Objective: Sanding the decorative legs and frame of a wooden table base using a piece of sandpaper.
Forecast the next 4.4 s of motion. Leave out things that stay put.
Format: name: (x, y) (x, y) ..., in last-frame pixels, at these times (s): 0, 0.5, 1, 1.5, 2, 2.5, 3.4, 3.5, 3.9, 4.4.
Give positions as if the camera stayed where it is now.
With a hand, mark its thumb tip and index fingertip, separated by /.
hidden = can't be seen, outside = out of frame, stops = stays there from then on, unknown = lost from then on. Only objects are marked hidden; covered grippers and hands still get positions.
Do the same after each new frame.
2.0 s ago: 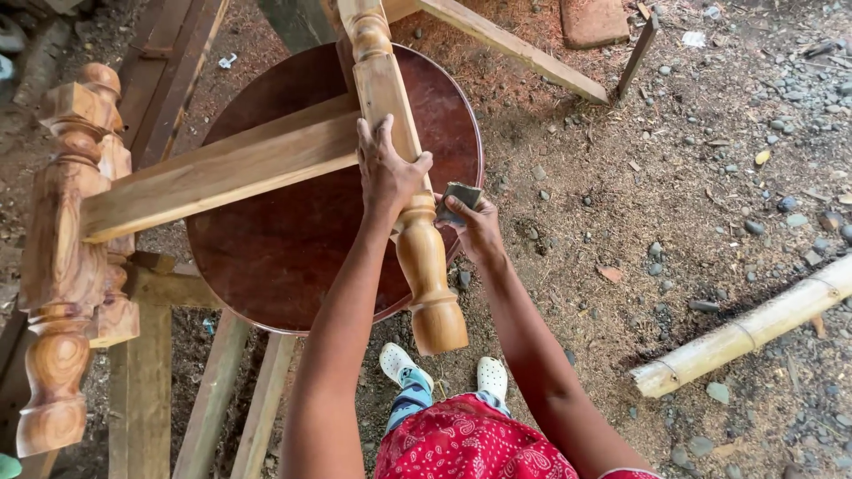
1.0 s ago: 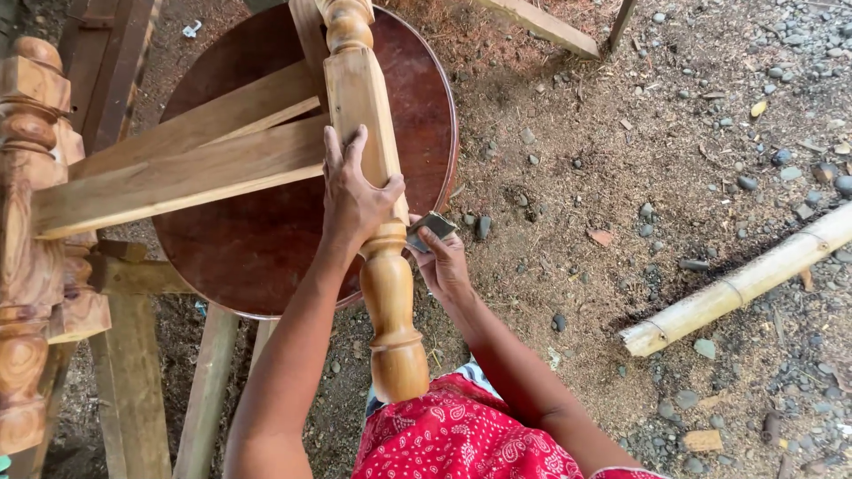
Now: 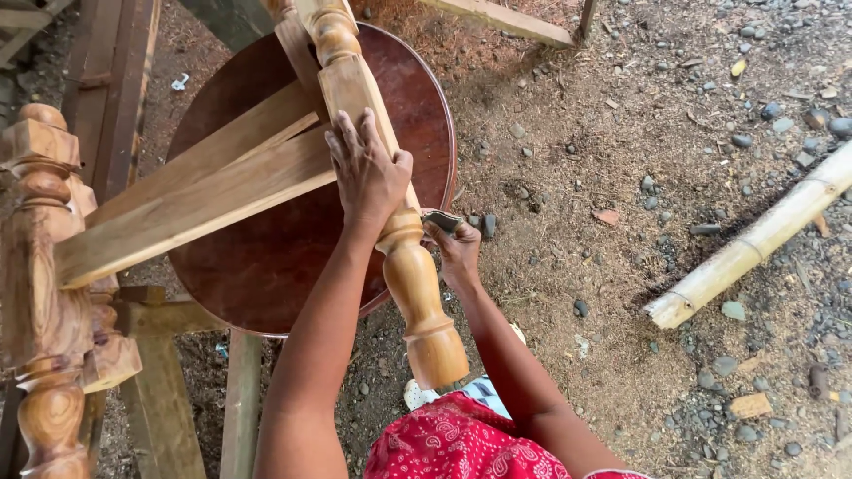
folded dark sandpaper: (442, 221) (443, 221) (446, 223) (452, 211) (438, 218) (462, 216) (429, 217) (429, 216) (460, 185) (469, 193)
left hand: (394, 151)/(360, 110) (394, 151)/(361, 109) (396, 146)/(361, 107) (394, 145)/(360, 105) (389, 151)/(361, 107) (436, 147)/(431, 143) (415, 128)/(418, 129) (411, 129)/(416, 123) (412, 131)/(415, 122) unknown
right hand: (428, 224)/(428, 214) (428, 224)/(429, 214) (430, 223)/(431, 215) (441, 212)/(439, 203) (427, 223)/(426, 210) (435, 215)/(431, 203) (441, 205)/(432, 190) (450, 200)/(443, 188) (443, 194)/(431, 183) (464, 184)/(462, 178)

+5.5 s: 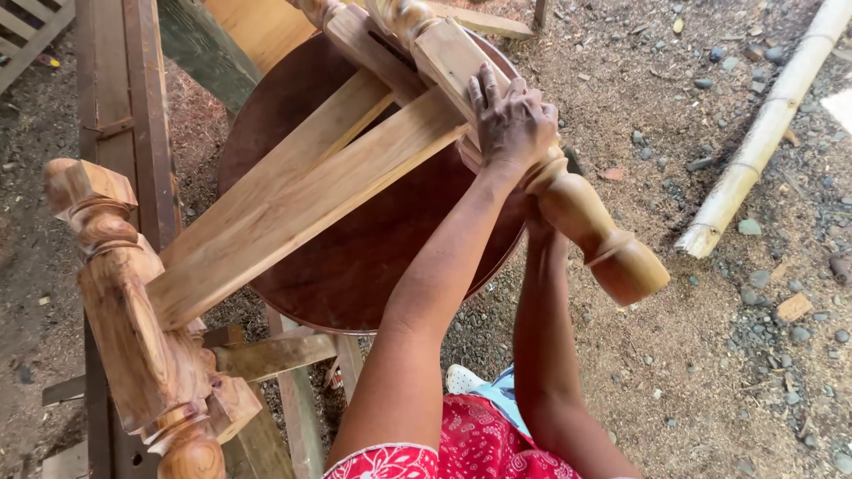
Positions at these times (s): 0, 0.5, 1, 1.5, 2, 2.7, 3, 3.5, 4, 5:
folded dark sandpaper: (571, 161) (588, 148) (582, 160) (522, 204) (537, 238) (659, 235) (654, 227) (650, 159) (522, 217) (529, 192)
left hand: (556, 109)/(540, 108) (552, 107)/(536, 107) (547, 109)/(534, 113) (543, 109)/(531, 111) (545, 129)/(538, 131) (522, 201)/(544, 178) (523, 207)/(559, 173) (541, 211)/(539, 206) (506, 206)/(514, 201) (523, 199)/(515, 182)
right hand: (587, 223)/(578, 215) (558, 166)/(548, 156) (573, 162)/(562, 151) (518, 190)/(518, 174) (553, 227)/(548, 218) (652, 237)/(642, 223) (650, 227)/(636, 216) (637, 170)/(632, 161) (577, 234)/(541, 199) (473, 143)/(490, 69)

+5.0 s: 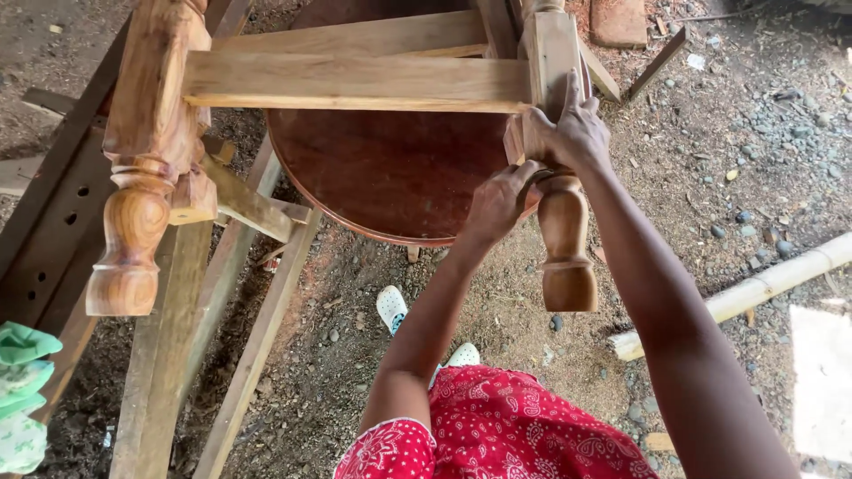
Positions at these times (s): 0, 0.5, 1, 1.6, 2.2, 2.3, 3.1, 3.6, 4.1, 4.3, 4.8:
folded dark sandpaper: (539, 176) (521, 193) (546, 175) (524, 196) (550, 173) (555, 168) hidden hidden (536, 181) (548, 180) (534, 192)
left hand: (531, 177)/(535, 162) (529, 194)/(534, 190) (532, 183)/(542, 168) (530, 197)/(534, 188) (563, 176)/(557, 174) (557, 176)/(555, 165) (563, 191)/(569, 178) (569, 176)/(573, 167) (541, 185)/(543, 167) (547, 188)/(554, 166) (547, 191)/(551, 186)
right hand: (528, 113)/(584, 67) (529, 109)/(586, 66) (549, 96)/(584, 68) (554, 95)/(576, 63) (552, 98)/(578, 57) (556, 95)/(587, 56) (571, 110)/(587, 78) (563, 101)/(570, 71) (532, 108)/(602, 43) (537, 105)/(606, 45) (542, 100)/(615, 40)

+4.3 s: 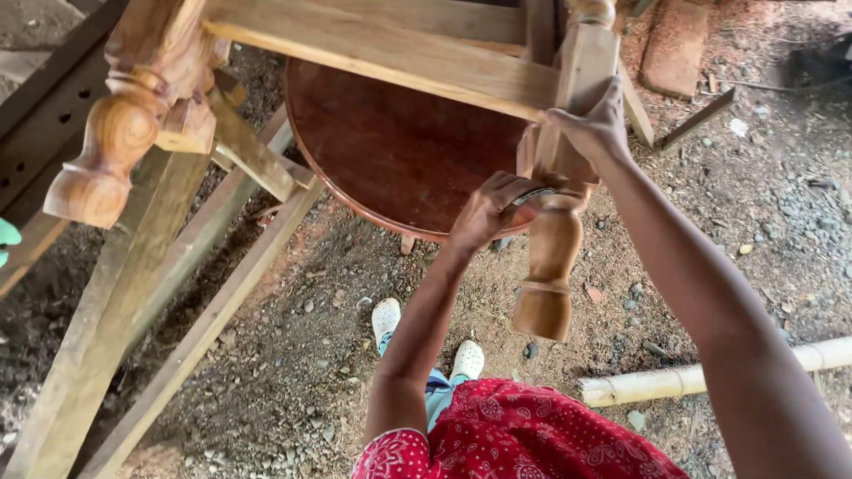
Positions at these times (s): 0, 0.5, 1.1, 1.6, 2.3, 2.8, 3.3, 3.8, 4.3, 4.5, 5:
folded dark sandpaper: (530, 196) (522, 207) (524, 193) (524, 205) (516, 209) (529, 213) (518, 209) (573, 220) (547, 187) (531, 192) hidden
left hand: (528, 203)/(538, 182) (534, 209)/(539, 204) (530, 197)/(535, 184) (532, 204)/(538, 196) (526, 208)/(527, 199) (544, 206)/(549, 198) (538, 204)/(531, 190) (539, 205)/(547, 189) (536, 190)/(549, 172) (537, 195)/(544, 178) (531, 195)/(532, 191)
right hand: (542, 119)/(627, 76) (546, 115)/(636, 72) (548, 116)/(635, 73) (549, 113)/(639, 75) (544, 117)/(633, 73) (546, 114)/(636, 70) (542, 108)/(630, 65) (542, 111)/(627, 69) (537, 107)/(624, 65) (536, 109)/(620, 66) (545, 99)/(621, 66)

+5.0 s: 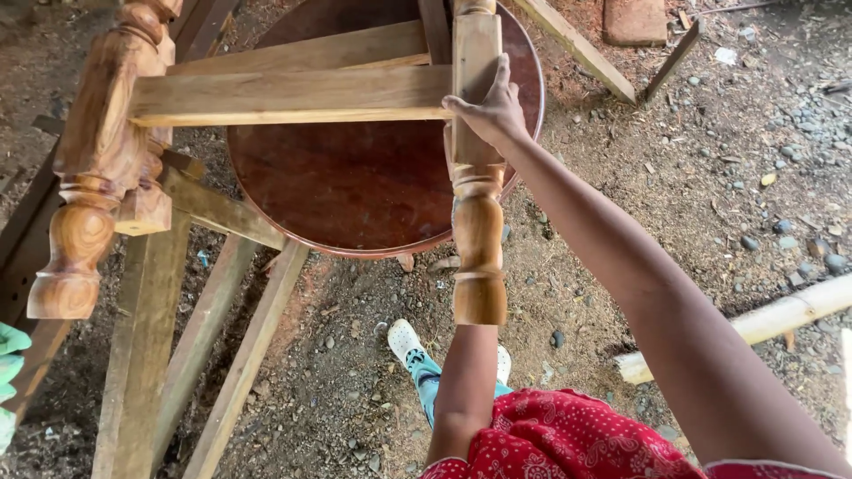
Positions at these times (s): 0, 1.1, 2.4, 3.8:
left hand: (476, 195)/(479, 189) (407, 175)/(400, 158) (476, 138)/(465, 105) (467, 119)/(458, 100)
right hand: (448, 105)/(514, 52) (435, 216)/(426, 215) (427, 217)/(421, 217) (461, 211)/(451, 212)

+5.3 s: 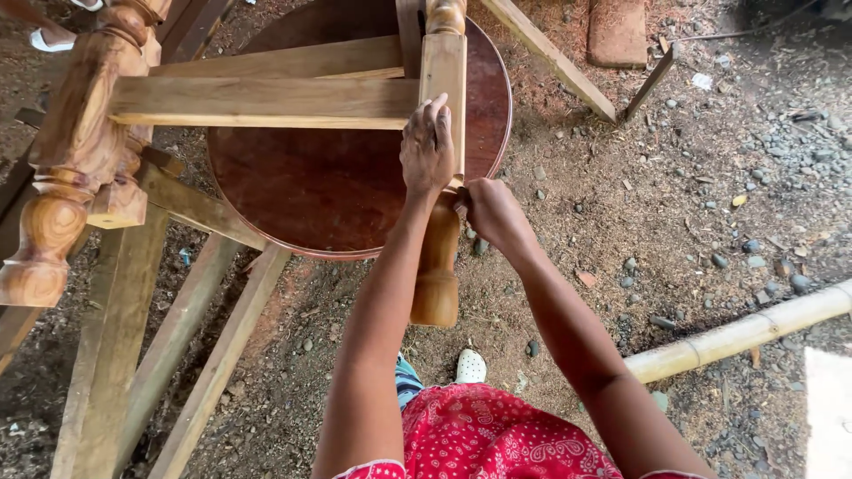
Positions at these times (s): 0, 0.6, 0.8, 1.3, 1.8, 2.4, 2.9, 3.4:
folded dark sandpaper: (462, 197) (473, 208) (473, 211) (472, 210) (407, 206) (485, 204) (477, 193) hidden
left hand: (443, 111)/(442, 95) (437, 113)/(446, 100) (439, 114)/(447, 101) (441, 110)/(447, 101) (444, 109)/(448, 101) (465, 111)/(459, 110) (463, 109)/(453, 105) (466, 111)/(451, 99)
right hand: (461, 197)/(455, 201) (472, 207)/(469, 211) (465, 205)/(463, 214) (467, 203)/(466, 214) (441, 206)/(430, 204) (468, 210)/(462, 208) (468, 185)/(480, 204) (450, 194)/(450, 195)

